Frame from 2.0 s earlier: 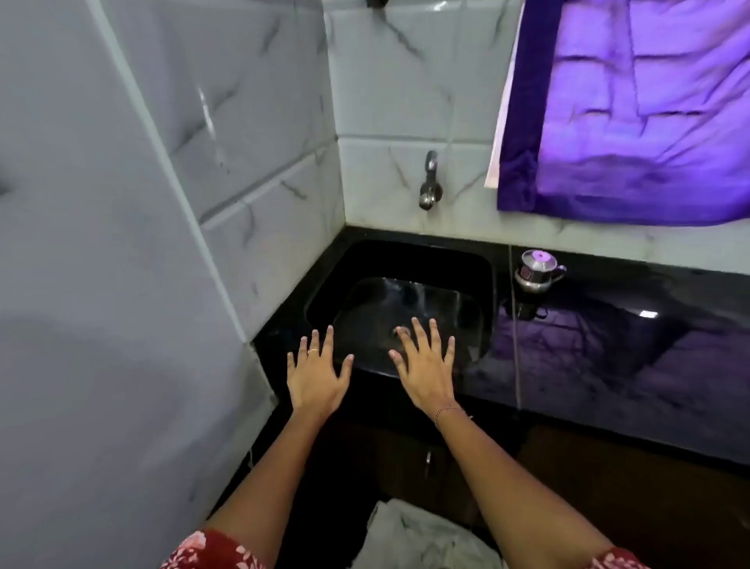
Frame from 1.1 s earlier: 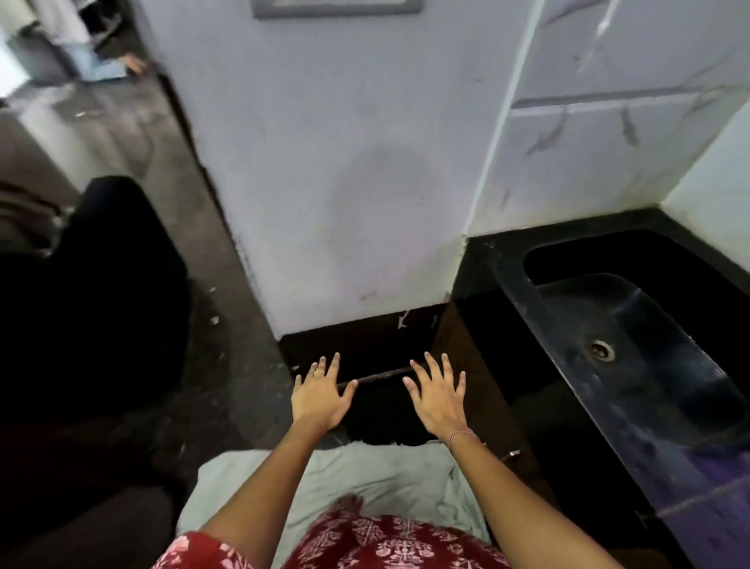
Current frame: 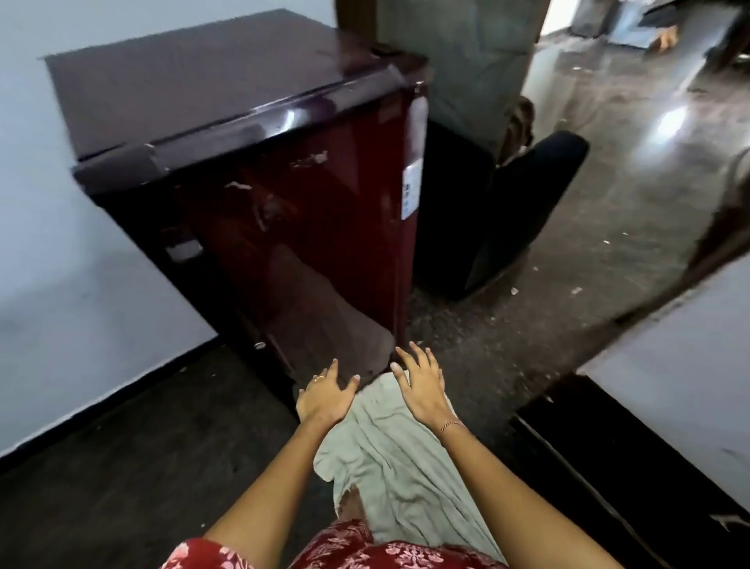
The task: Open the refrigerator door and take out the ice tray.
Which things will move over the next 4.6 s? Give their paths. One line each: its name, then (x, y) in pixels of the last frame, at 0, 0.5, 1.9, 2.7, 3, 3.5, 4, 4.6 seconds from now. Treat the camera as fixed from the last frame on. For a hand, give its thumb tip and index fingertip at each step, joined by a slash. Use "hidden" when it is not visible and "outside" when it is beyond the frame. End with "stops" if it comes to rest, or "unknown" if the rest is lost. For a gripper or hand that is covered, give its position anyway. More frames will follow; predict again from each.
maroon refrigerator door: (299, 229) (299, 229) (335, 247) (441, 333) (475, 343) (520, 315) (525, 306) (483, 238)
left hand: (356, 374)/(333, 358) (223, 334)/(228, 342) (261, 291)/(186, 304) (371, 381)/(369, 339) (492, 307)/(504, 312) (682, 220)/(678, 178) (677, 223)/(670, 175) (366, 314)/(340, 296)
right hand: (394, 363)/(397, 348) (270, 309)/(260, 314) (288, 320)/(282, 335) (411, 331)/(402, 294) (539, 295)/(554, 267) (721, 243)/(722, 201) (732, 243)/(720, 220) (407, 319)/(392, 308)

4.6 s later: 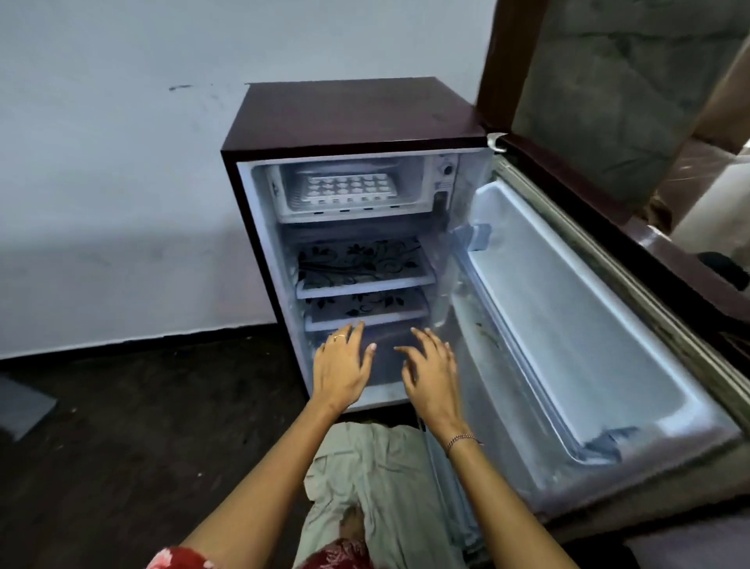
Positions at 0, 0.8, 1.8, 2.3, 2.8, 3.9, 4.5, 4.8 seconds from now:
white plastic ice tray: (348, 188) (348, 188) (352, 189) (363, 211) (358, 260) (360, 459) outside outside
left hand: (372, 343)/(360, 319) (336, 224)/(325, 217) (327, 191)/(313, 188) (330, 208)/(316, 213) (321, 261)/(299, 254) (309, 462)/(280, 435) (337, 547)/(326, 511) outside
right hand: (408, 365)/(400, 349) (385, 221)/(385, 216) (385, 182)/(392, 180) (400, 205)/(409, 202) (404, 253)/(413, 247) (425, 451)/(439, 438) outside outside

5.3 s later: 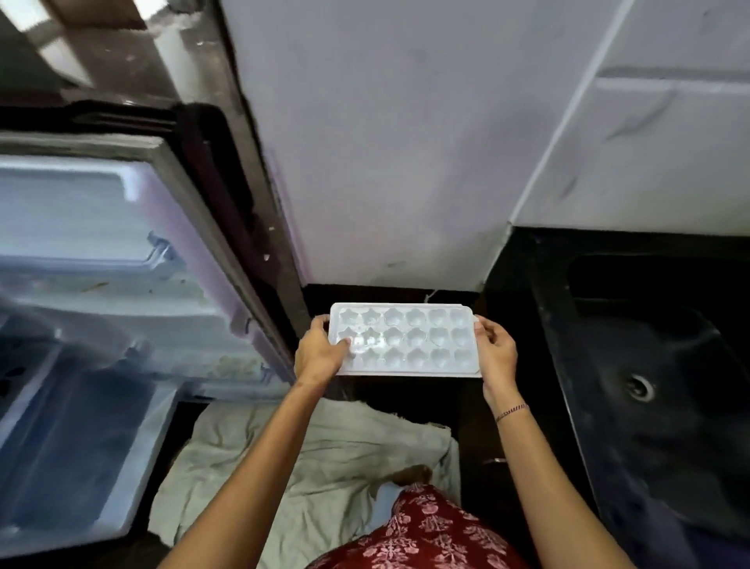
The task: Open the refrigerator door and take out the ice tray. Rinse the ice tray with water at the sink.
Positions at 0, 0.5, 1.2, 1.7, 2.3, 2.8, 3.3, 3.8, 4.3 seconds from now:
white plastic ice tray: (404, 339) (545, 278) (703, 306) outside outside outside outside outside outside
left hand: (348, 338)/(331, 319) (494, 252)/(487, 232) (671, 256)/(677, 237) outside outside outside outside outside outside
right hand: (480, 322)/(476, 318) (625, 295)/(625, 293) outside outside outside outside outside outside outside

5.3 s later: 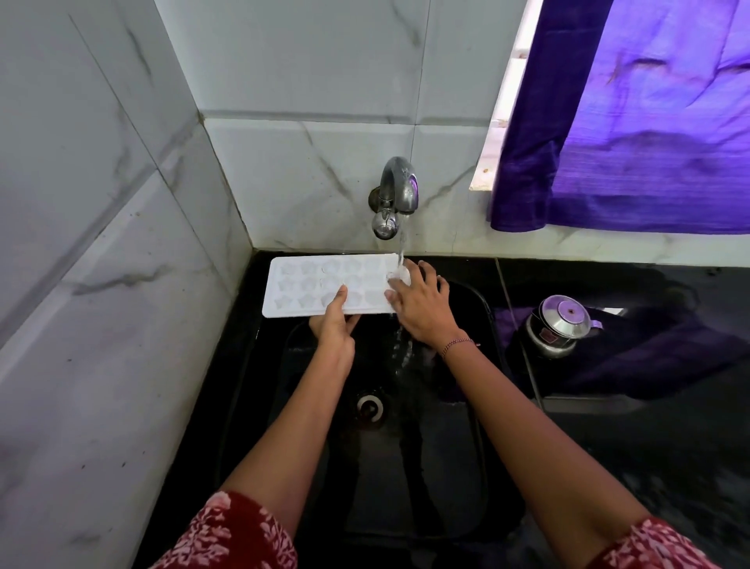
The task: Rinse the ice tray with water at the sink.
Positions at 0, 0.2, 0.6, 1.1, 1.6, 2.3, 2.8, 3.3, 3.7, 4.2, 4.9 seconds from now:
white plastic ice tray: (335, 285) (341, 281) (339, 289) (336, 288) (338, 289) (344, 312) (365, 308) (358, 294) (359, 293) (367, 288) (377, 283)
left hand: (351, 289)/(339, 294) (357, 287)/(342, 288) (354, 289)/(340, 295) (351, 289)/(339, 292) (358, 300)/(336, 298) (352, 311)/(340, 312) (357, 317)/(363, 318) (352, 310)/(352, 301) (353, 306)/(351, 299) (362, 302)/(360, 295) (376, 300)/(372, 292)
right hand: (389, 291)/(391, 281) (384, 308)/(403, 281) (407, 308)/(406, 288) (408, 305)/(401, 288) (402, 328)/(399, 310) (396, 319)/(397, 310) (416, 313)/(402, 309) (407, 302)/(393, 289) (407, 299)/(392, 284) (399, 305)/(390, 297) (408, 307)/(393, 296)

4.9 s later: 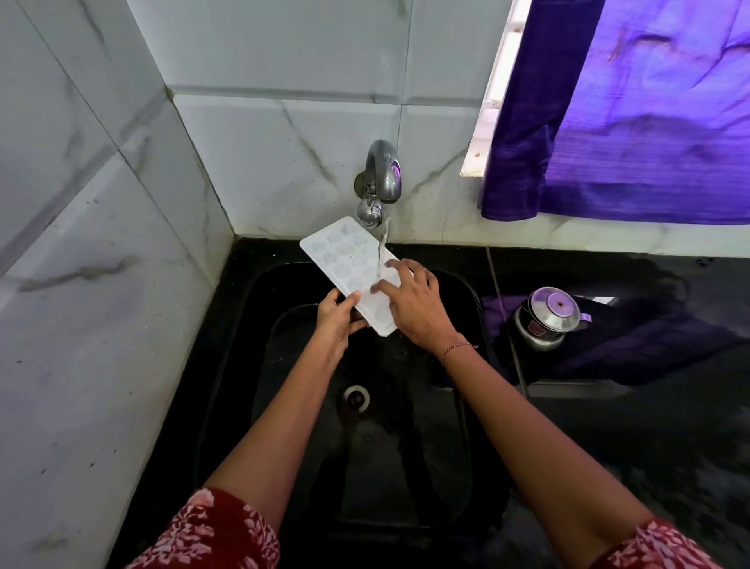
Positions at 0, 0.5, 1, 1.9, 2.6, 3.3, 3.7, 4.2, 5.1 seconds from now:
white plastic ice tray: (361, 273) (363, 266) (341, 272) (355, 317) (354, 313) (373, 298) (380, 293) (399, 290) (366, 293)
left hand: (360, 292)/(357, 283) (365, 288)/(360, 279) (346, 304)/(332, 290) (352, 338)/(342, 325) (350, 333)/(340, 320) (364, 315)/(356, 301) (361, 301)/(359, 295) (373, 292)/(382, 287) (351, 310)/(346, 300)
right hand: (393, 299)/(378, 288) (381, 300)/(379, 293) (365, 332)/(361, 305) (396, 319)/(379, 303) (390, 312)/(377, 297) (401, 304)/(382, 294) (402, 299)/(387, 290) (399, 311)/(386, 288) (379, 314)/(364, 301)

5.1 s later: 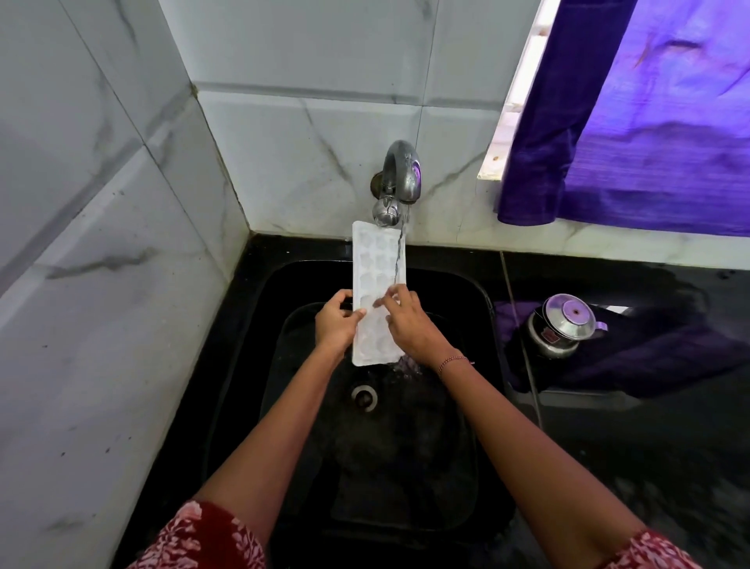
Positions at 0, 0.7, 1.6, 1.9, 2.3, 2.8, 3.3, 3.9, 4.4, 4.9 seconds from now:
white plastic ice tray: (380, 293) (369, 321) (383, 330) (389, 322) (398, 315) (396, 317) (413, 319) (402, 319) (379, 324) (361, 331)
left hand: (364, 310)/(359, 299) (349, 330)/(345, 320) (357, 335)/(354, 324) (363, 326)/(361, 315) (371, 318)/(370, 309) (370, 321)/(368, 311) (386, 321)/(386, 311) (377, 326)/(378, 316) (362, 335)/(362, 321) (343, 344)/(344, 330)
right hand: (392, 315)/(377, 301) (402, 322)/(388, 308) (417, 315)/(400, 305) (425, 308)/(401, 293) (415, 315)/(398, 292) (413, 315)/(395, 296) (417, 301)/(397, 289) (399, 310)/(379, 291) (395, 319)/(376, 301) (400, 318)/(396, 326)

